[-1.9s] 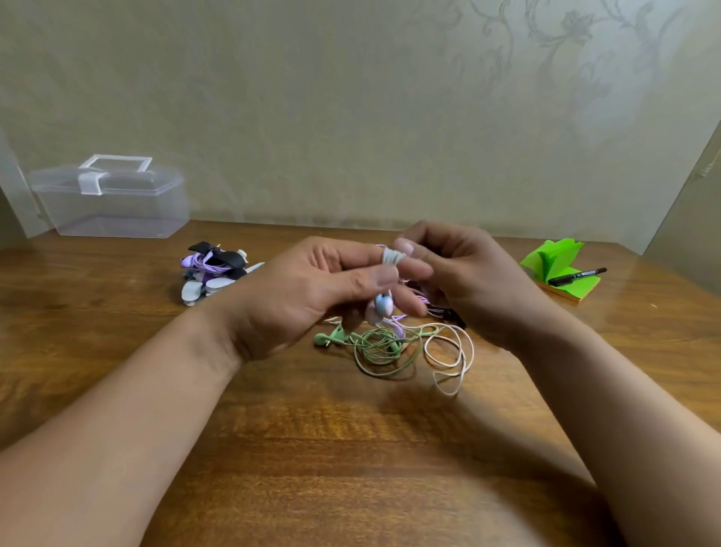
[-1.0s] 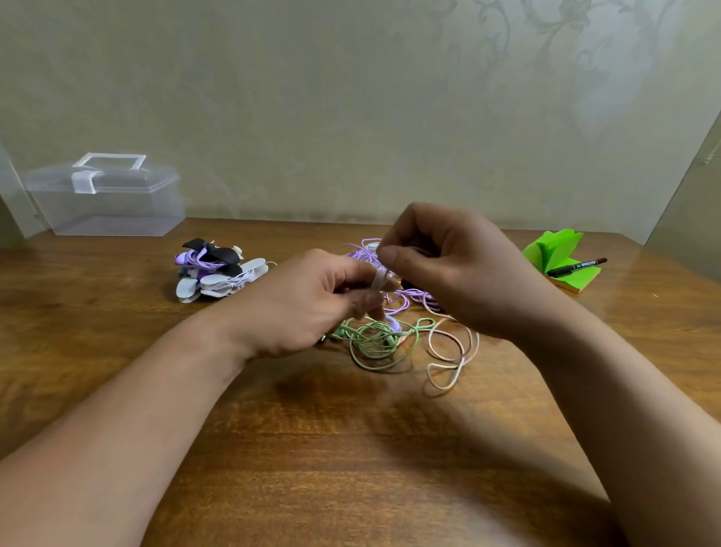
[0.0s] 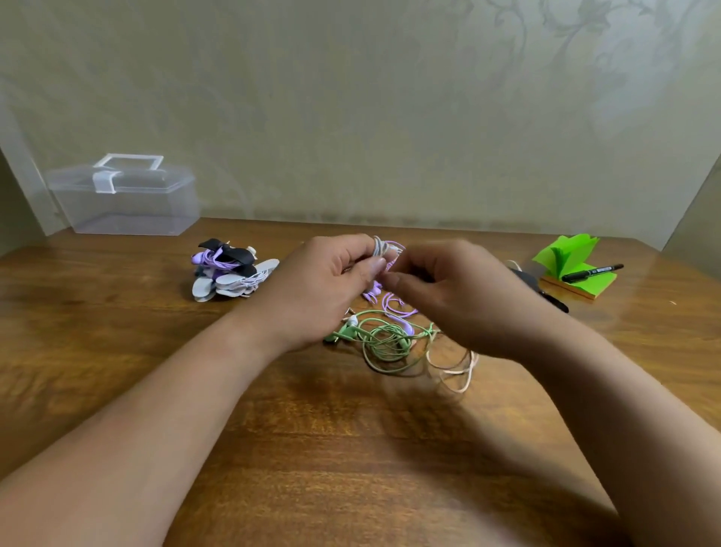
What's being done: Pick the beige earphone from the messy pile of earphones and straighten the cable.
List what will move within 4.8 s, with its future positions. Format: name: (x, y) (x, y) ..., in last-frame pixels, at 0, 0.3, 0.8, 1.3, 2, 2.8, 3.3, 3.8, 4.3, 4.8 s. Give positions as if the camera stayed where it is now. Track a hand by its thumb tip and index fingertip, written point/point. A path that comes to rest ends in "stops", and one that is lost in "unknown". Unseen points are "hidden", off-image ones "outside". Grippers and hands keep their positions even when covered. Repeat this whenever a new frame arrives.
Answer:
beige earphone: (381, 250) (398, 271) (365, 235) (402, 283) (378, 259) (365, 212) (376, 257) (397, 253) (365, 237) (372, 241)
left hand: (379, 261)/(381, 277) (399, 291)/(416, 291) (365, 237)/(384, 223) (399, 298)/(403, 323) (377, 272)/(379, 285) (353, 209)/(391, 197) (372, 272)/(384, 283) (387, 255)/(429, 256) (363, 228)/(390, 221) (369, 253)/(383, 235)
right hand: (387, 279)/(402, 298) (425, 247)/(415, 238) (378, 269)/(370, 293) (414, 262)/(407, 258) (381, 280)/(402, 292) (390, 245)/(384, 274) (387, 264)/(397, 282) (404, 233)/(392, 257) (384, 277)/(382, 305) (383, 275)/(391, 296)

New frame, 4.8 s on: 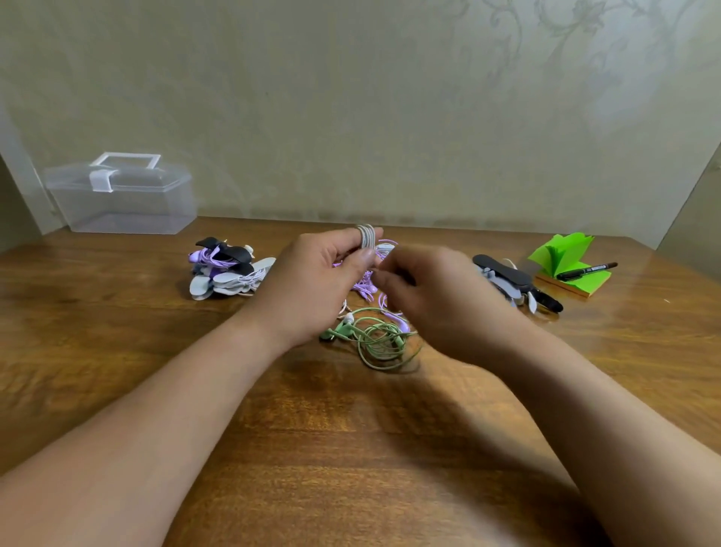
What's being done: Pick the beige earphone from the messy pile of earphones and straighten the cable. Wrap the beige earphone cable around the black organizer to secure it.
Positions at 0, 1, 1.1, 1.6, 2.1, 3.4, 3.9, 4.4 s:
beige earphone: (367, 239) (391, 263) (393, 263) (385, 256) (366, 242) (372, 248) (376, 253) (389, 244)
black cable organizer: hidden (459, 313) (459, 313) (459, 320) (478, 262) (400, 280) (400, 282) (415, 253)
left hand: (365, 251)/(379, 233) (386, 273)/(399, 292) (388, 276)/(400, 294) (380, 267)/(396, 284) (365, 241)/(383, 255) (362, 245)/(362, 269) (365, 251)/(360, 284) (387, 278)/(379, 276)
right hand: (378, 272)/(386, 293) (453, 299)/(470, 309) (459, 315)/(468, 309) (465, 325)/(474, 318) (476, 242)/(469, 263) (393, 261)/(396, 261) (396, 262)/(391, 264) (403, 225)/(410, 227)

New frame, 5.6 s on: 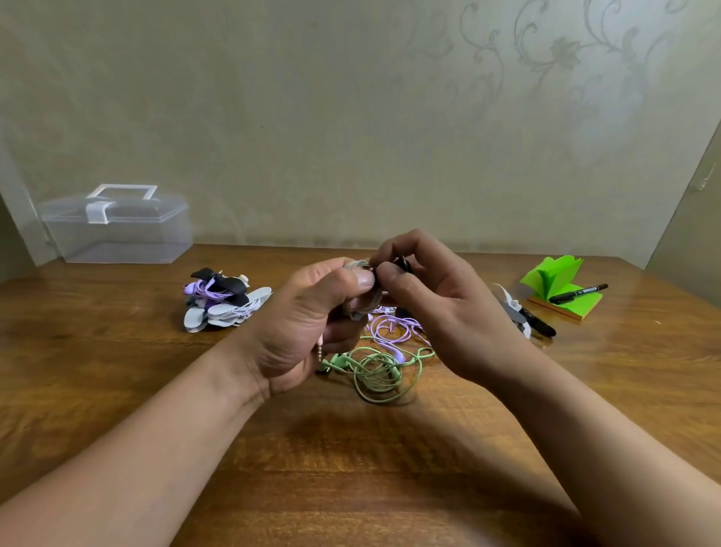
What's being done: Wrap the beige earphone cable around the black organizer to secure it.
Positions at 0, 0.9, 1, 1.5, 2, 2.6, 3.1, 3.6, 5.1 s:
beige earphone: (360, 284) (360, 310) (361, 312) (375, 298) (370, 288) (366, 283) (369, 300) (379, 302) (363, 280)
black cable organizer: (388, 274) (390, 287) (391, 289) (394, 297) (407, 294) (401, 290) (374, 284) (377, 282) (361, 266)
left hand: (371, 279)/(358, 298) (367, 296)/(400, 304) (379, 288)/(392, 306) (386, 292)/(392, 308) (377, 296)/(389, 290) (369, 277)/(373, 283) (359, 293)/(388, 306) (375, 289)/(395, 280) (361, 273)/(369, 293)
right hand: (383, 269)/(377, 272) (391, 280)/(384, 300) (387, 281)/(381, 300) (390, 291)/(385, 297) (378, 293)/(382, 289) (381, 290)/(385, 288) (377, 290)/(374, 262) (390, 278)/(380, 252) (392, 282)/(386, 244)

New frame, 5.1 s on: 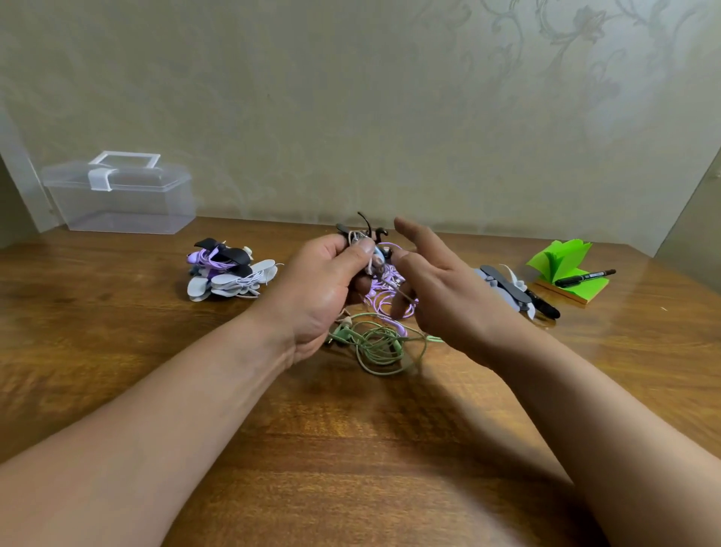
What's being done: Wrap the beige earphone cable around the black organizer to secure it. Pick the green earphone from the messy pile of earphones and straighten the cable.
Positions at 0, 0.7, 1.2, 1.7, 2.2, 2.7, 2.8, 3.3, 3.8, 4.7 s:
beige earphone: (368, 253) (377, 269) (363, 261) (370, 249) (377, 246) (354, 255) (359, 259) (384, 299) (358, 274) (158, 285)
black cable organizer: (367, 238) (380, 257) (378, 247) (382, 237) (385, 234) (351, 241) (354, 246) (388, 283) (356, 256) (152, 302)
left hand: (367, 246)/(375, 265) (391, 270)/(369, 297) (363, 244)/(378, 263) (375, 239)/(376, 234) (381, 246)/(367, 239) (357, 252)/(362, 237) (356, 255)/(364, 240) (382, 293)/(379, 236) (351, 267)/(364, 248) (310, 237)/(305, 224)
right hand: (398, 255)/(393, 217) (395, 269)/(396, 261) (402, 250)/(389, 256) (403, 245)/(401, 246) (400, 251)/(392, 245) (397, 268)/(361, 244) (402, 267)/(368, 252) (389, 276)/(391, 279) (385, 252)/(382, 260) (395, 248)/(397, 279)

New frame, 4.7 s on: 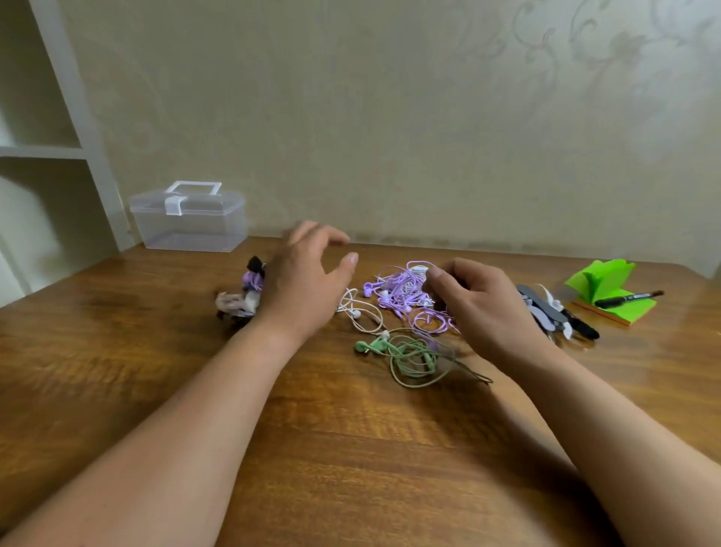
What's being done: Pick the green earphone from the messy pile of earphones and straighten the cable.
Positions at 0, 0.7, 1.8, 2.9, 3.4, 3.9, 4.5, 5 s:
green earphone: (410, 356) (418, 320) (400, 282) (375, 259) (396, 277) (416, 276) (429, 312) (422, 307)
left hand: (353, 257)/(349, 246) (415, 305)/(409, 309) (394, 271)/(383, 273) (366, 239)/(375, 244) (415, 275)/(384, 288) (408, 275)/(407, 281) (338, 227)/(327, 246) (423, 294)/(413, 313)
right hand: (431, 268)/(432, 296) (423, 327)/(431, 335) (433, 279)/(456, 306) (427, 273)/(446, 282) (399, 306)/(404, 324) (501, 240)/(508, 253) (479, 244)/(497, 252) (541, 207)/(552, 228)

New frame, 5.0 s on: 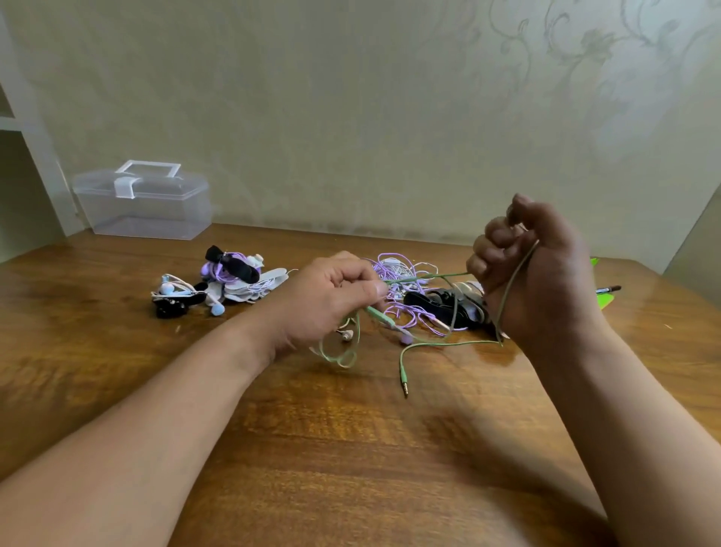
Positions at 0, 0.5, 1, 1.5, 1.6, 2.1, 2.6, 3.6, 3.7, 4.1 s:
green earphone: (389, 302) (352, 279) (356, 266) (387, 258) (389, 286) (379, 278) (365, 269) (395, 275) (393, 275) (348, 266)
left hand: (391, 289)/(380, 309) (371, 258)/(359, 260) (349, 228)/(334, 265) (386, 261)/(380, 256) (399, 287)/(393, 274) (368, 261)/(364, 286) (346, 244)/(322, 263) (395, 291)/(381, 306) (383, 285)/(364, 302) (334, 240)/(344, 261)
right hand: (511, 201)/(520, 223) (406, 262)/(413, 251) (394, 290)/(406, 302) (411, 262)/(407, 294) (411, 261)/(409, 300) (444, 228)/(437, 253) (426, 254)/(447, 254) (414, 260)/(414, 290) (441, 253)/(445, 274) (423, 249)/(441, 279)

